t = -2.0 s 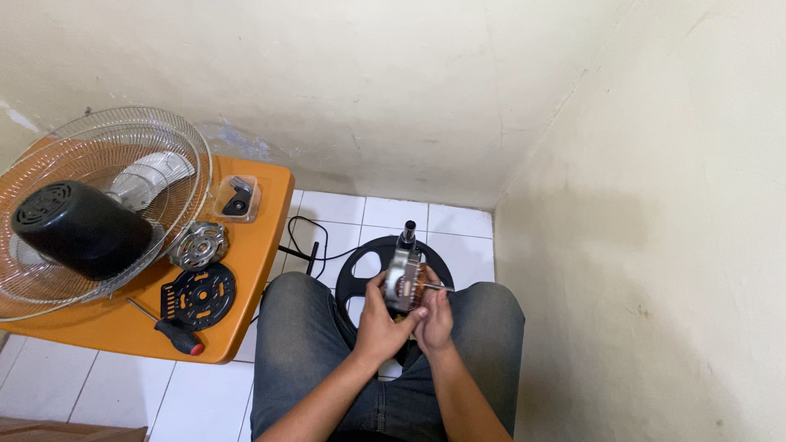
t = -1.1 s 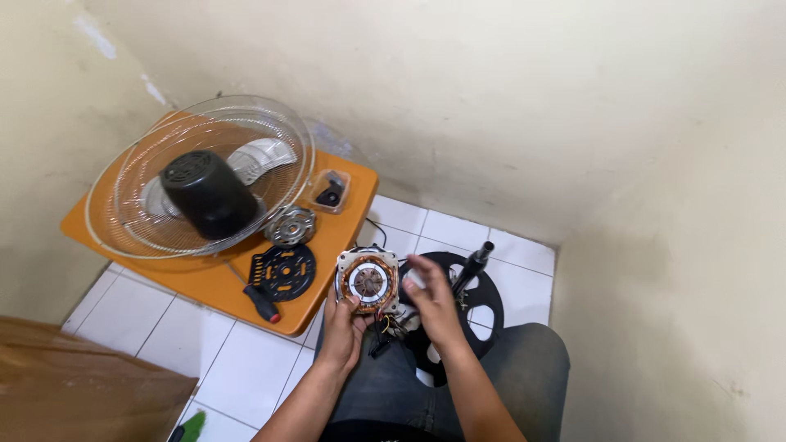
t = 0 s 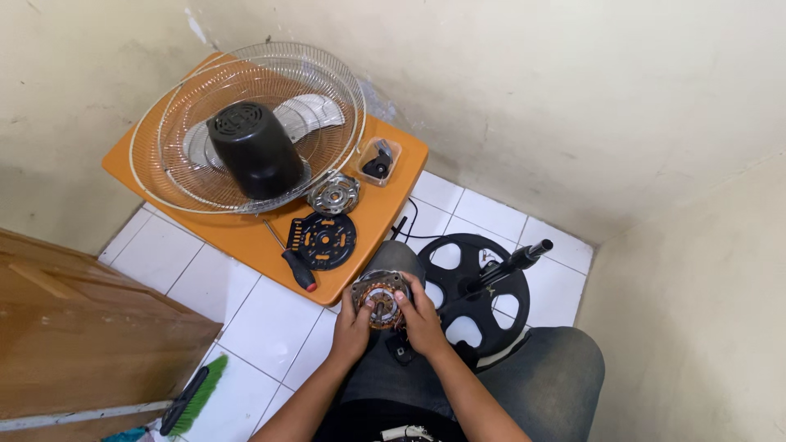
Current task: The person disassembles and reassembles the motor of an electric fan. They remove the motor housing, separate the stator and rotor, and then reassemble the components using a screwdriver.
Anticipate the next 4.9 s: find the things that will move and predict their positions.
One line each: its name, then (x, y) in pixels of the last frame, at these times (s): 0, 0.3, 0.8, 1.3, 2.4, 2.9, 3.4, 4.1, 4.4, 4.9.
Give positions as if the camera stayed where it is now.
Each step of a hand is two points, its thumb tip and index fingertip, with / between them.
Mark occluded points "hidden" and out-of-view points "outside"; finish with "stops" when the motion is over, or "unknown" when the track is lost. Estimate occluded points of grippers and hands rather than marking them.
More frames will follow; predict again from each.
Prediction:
left hand: (369, 302)/(361, 283) (365, 308)/(353, 284) (377, 296)/(362, 275) stops
right hand: (397, 293)/(394, 277) (392, 298)/(396, 284) (409, 291)/(408, 274) (403, 284)/(403, 270) (408, 285)/(406, 270) (408, 285)/(409, 271) (559, 267)/(565, 231) (625, 251)/(638, 215) (625, 254)/(638, 217) (597, 292)/(616, 258)

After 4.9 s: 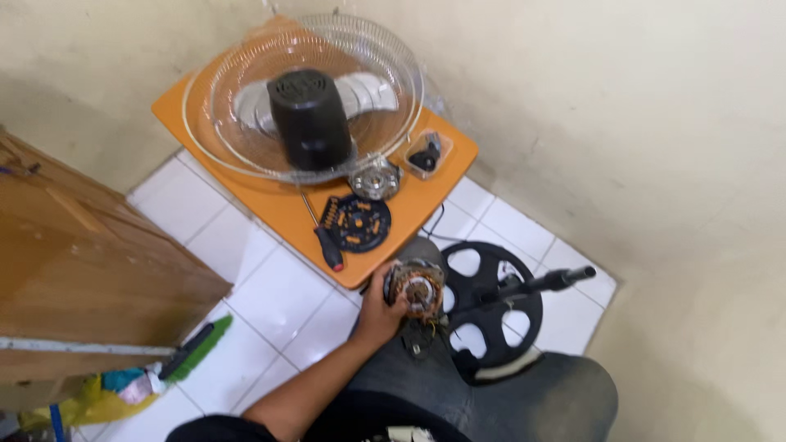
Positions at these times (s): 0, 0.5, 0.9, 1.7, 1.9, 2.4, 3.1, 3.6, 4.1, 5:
right hand: (660, 342)/(685, 310) (588, 337)/(616, 304) (436, 291)/(439, 273) (428, 294)/(434, 274) (428, 295)/(434, 275) (428, 297)/(434, 276) (429, 294)/(435, 272) (426, 299)/(437, 271) stops

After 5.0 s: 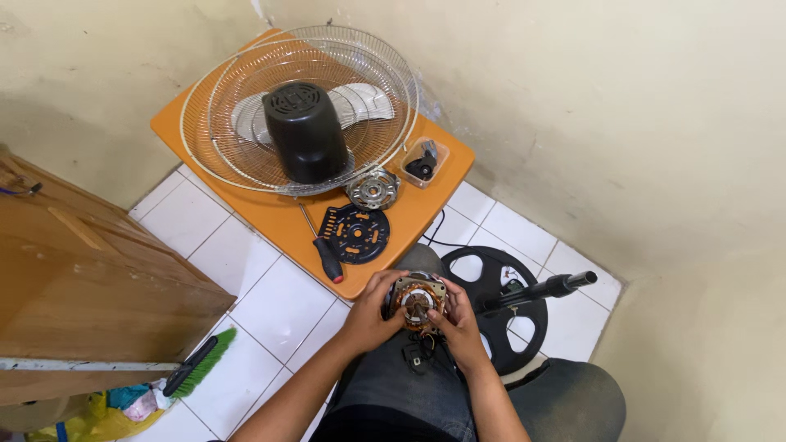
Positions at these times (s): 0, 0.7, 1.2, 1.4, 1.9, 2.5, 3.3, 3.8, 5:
fan motor with copper windings: (418, 303) (419, 297) (415, 299) (415, 300) (412, 304) (414, 312) (408, 309) (409, 309) (487, 305)
round silver motor end cover: (372, 189) (372, 189) (372, 189) (379, 187) (395, 259) (415, 307) (412, 307) (411, 313) (512, 312)
left hand: (403, 312)/(405, 272) (406, 299)/(417, 263) (368, 214)/(381, 192) (369, 210)/(383, 197) (358, 248)/(366, 241) (386, 285)/(395, 280) (392, 291)/(397, 274) (391, 306)/(391, 278) (510, 347)/(470, 270)
right hand: (428, 311)/(437, 279) (431, 305)/(439, 275) (424, 304)/(433, 277) (424, 307)/(431, 277) (439, 297)/(436, 278) (452, 311)/(436, 279) (421, 319)/(429, 280) (419, 327)/(427, 283) (533, 302)/(498, 276)

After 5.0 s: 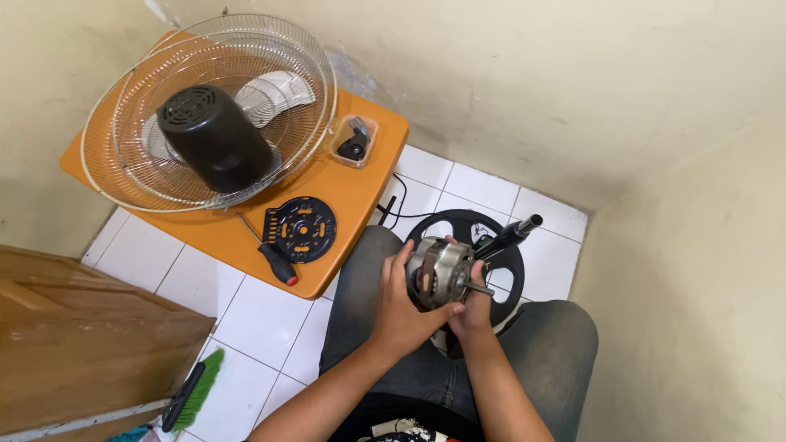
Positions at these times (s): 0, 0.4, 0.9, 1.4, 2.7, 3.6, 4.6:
fan motor with copper windings: (436, 273) (451, 275) (414, 286) (365, 306) (373, 282) (388, 292) (387, 296)
round silver motor end cover: (453, 275) (467, 277) (424, 286) (364, 306) (371, 270) (393, 305) (387, 311)
left hand: (461, 309)/(409, 242) (472, 325)/(429, 244) (427, 308)/(391, 255) (353, 313)/(346, 278) (354, 258)/(360, 252) (389, 327)/(364, 257) (372, 336)/(370, 274)
right hand: (481, 259)/(447, 240) (487, 259)/(452, 243) (456, 265)/(427, 249) (374, 306)/(379, 268) (402, 274)/(393, 256) (390, 325)/(399, 264) (389, 332)/(402, 269)

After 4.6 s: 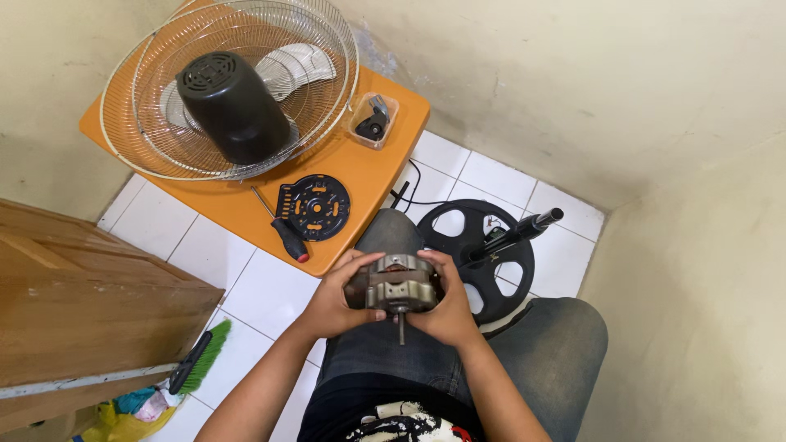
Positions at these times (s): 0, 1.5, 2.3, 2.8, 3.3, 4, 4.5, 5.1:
fan motor with copper windings: (400, 281) (379, 285) (380, 289) (366, 273) (365, 270) (369, 268) stops
round silver motor end cover: (400, 296) (379, 298) (380, 303) (367, 287) (367, 283) (369, 280) (372, 282) (374, 284)
left hand: (383, 319)/(385, 258) (364, 316)/(363, 262) (366, 321)/(368, 265) (357, 305)/(355, 251) (353, 307)/(354, 252) (360, 305)/(354, 251) (367, 300)/(358, 244) (359, 261)/(362, 250)
right hand: (400, 317)/(417, 255) (385, 317)/(391, 257) (376, 318)/(386, 262) (365, 303)/(369, 249) (365, 301)/(370, 243) (369, 297)/(375, 244) stops

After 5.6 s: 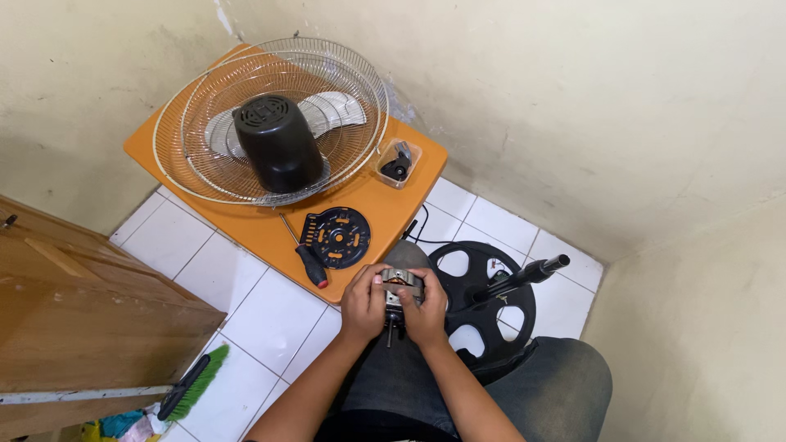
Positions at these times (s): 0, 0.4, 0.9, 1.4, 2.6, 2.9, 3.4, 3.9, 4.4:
black neck joint with metal bracket: (397, 165) (397, 165) (397, 165) (397, 165) (401, 150) (402, 143) (369, 242) (370, 293) (374, 297)
left hand: (377, 278)/(387, 270) (368, 287)/(376, 275) (364, 284)/(379, 275) (382, 239)/(386, 229) (394, 157)/(389, 158) (391, 152)/(391, 141) (337, 227)/(371, 231) (368, 305)/(374, 282) (362, 307)/(386, 292)
right hand: (399, 289)/(408, 273) (400, 284)/(404, 276) (371, 319)/(400, 274) (381, 321)/(400, 277) (381, 324)/(396, 277) (381, 324)/(398, 278) (379, 324)/(399, 278) (378, 325)/(399, 265) (377, 327)/(389, 273)

